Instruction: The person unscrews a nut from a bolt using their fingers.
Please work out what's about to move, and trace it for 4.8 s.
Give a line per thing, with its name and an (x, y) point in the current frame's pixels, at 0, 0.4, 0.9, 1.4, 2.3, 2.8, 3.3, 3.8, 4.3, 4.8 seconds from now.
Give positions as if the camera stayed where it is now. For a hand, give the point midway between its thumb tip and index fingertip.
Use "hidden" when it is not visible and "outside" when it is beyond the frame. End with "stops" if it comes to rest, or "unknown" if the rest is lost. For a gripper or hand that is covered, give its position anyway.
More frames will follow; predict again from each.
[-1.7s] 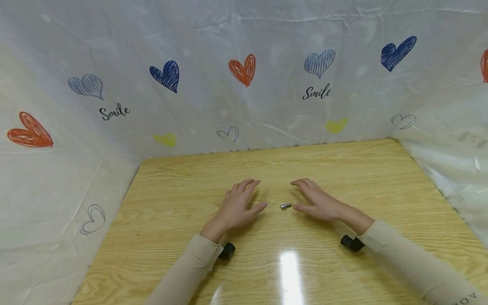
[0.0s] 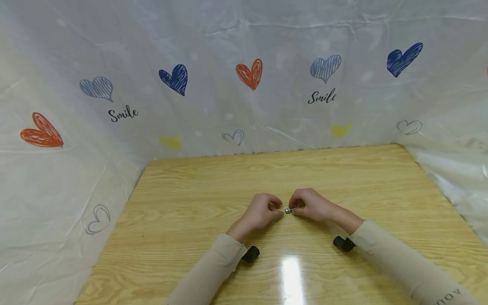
small metal bolt: (290, 210) (288, 211) (284, 207) (283, 203) stops
small metal nut: (289, 211) (287, 211) (284, 207) stops
right hand: (275, 208) (273, 209) (272, 205) (269, 201) stops

